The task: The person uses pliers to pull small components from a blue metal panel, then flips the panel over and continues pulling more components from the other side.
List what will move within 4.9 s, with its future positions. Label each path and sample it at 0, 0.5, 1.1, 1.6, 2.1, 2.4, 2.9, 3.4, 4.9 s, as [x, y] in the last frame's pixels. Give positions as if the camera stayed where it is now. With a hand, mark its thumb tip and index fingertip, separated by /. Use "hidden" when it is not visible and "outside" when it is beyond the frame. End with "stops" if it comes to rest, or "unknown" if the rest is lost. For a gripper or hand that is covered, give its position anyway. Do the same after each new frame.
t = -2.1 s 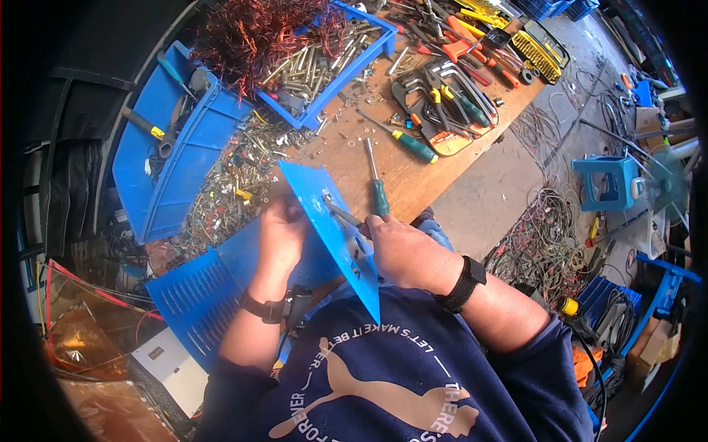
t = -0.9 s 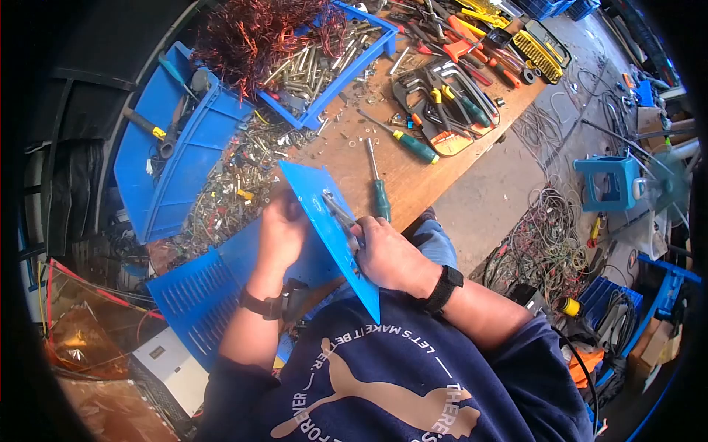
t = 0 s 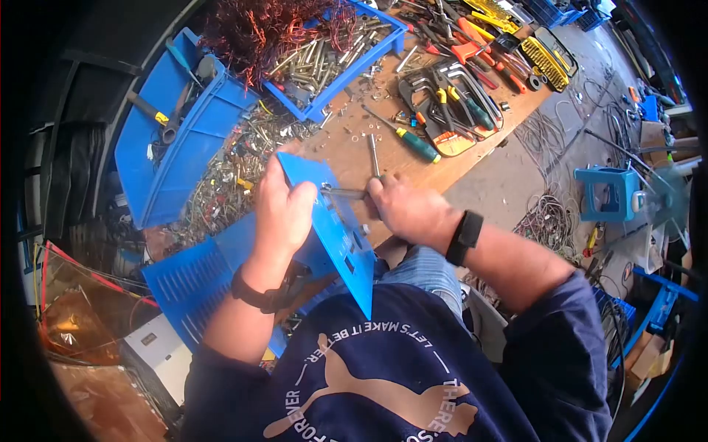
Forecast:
blue U-shaped metal panel: [303, 248] [277, 246] stops
red-handled needle-nose pliers: [360, 194] [360, 193] [371, 198] [400, 186] [382, 189] [401, 189] [428, 189] [430, 184] [395, 159]
small round metal connector: hidden hidden hidden [242, 212] [130, 351] hidden hidden hidden hidden
left hand: [305, 182]/[298, 147] [280, 187]/[285, 164] [303, 198]/[308, 187] [225, 215]/[248, 202] [131, 356]/[129, 343] [190, 320]/[190, 315] [192, 300]/[197, 294] [168, 339]/[170, 336] [174, 345]/[175, 333]
right hand: [379, 209]/[378, 197] [386, 199]/[379, 193] [388, 213]/[380, 204] [402, 209]/[396, 197] [371, 207]/[363, 199] [331, 220]/[329, 202] [430, 206]/[426, 200] [432, 198]/[435, 190] [360, 233]/[372, 222]

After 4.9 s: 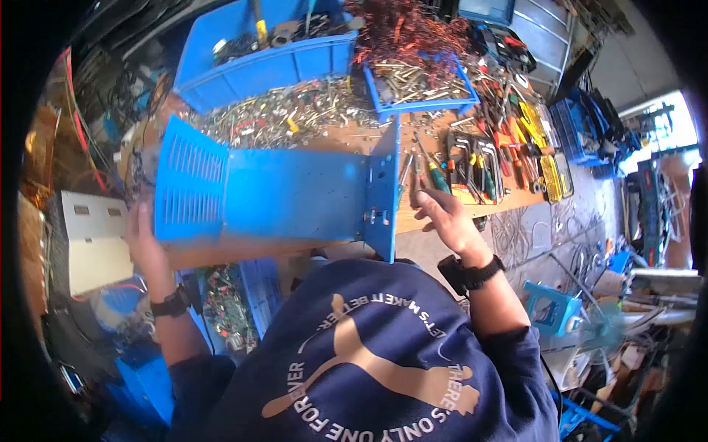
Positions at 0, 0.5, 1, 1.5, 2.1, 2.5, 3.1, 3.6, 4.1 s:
blue U-shaped metal panel: [293, 196] [291, 193] [293, 193] [296, 198] [288, 196] [280, 195] [196, 170] [210, 158] [189, 140]
left hand: [140, 207]/[146, 199] [158, 205]/[154, 196] [140, 215]/[150, 202] [197, 238]/[203, 232] [185, 239]/[188, 231] [175, 223]/[177, 212] [80, 154]/[98, 158] [101, 128]/[112, 133] [100, 130]/[103, 132]
right hand: [418, 195]/[413, 200] [382, 205]/[388, 206] [392, 202]/[394, 206] [410, 201]/[405, 203] [442, 207]/[435, 208] [439, 202]/[437, 201] [332, 199]/[327, 201] [330, 216]/[333, 227] [358, 217]/[362, 215]

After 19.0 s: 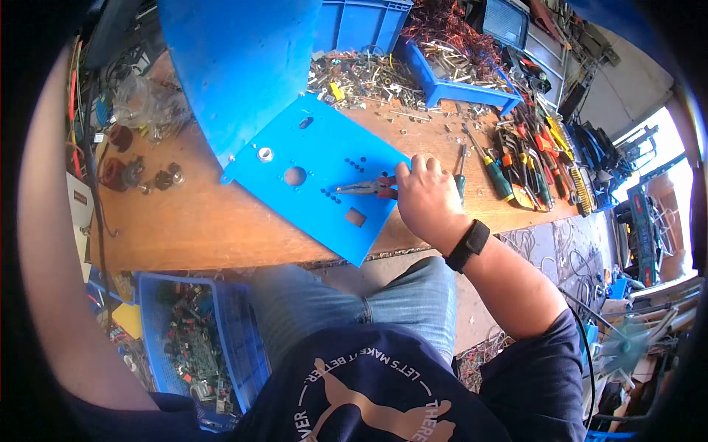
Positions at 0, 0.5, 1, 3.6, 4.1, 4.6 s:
red-handled needle-nose pliers: hidden hidden [356, 147] [478, 185] stops

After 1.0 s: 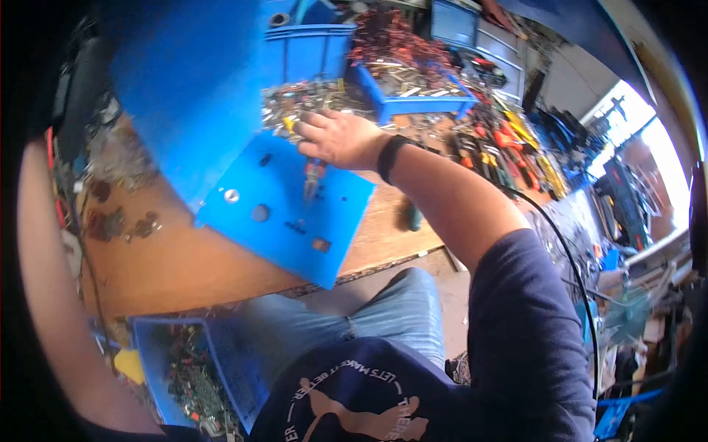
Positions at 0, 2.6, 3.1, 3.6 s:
red-handled needle-nose pliers: [313, 177] [440, 193] stops

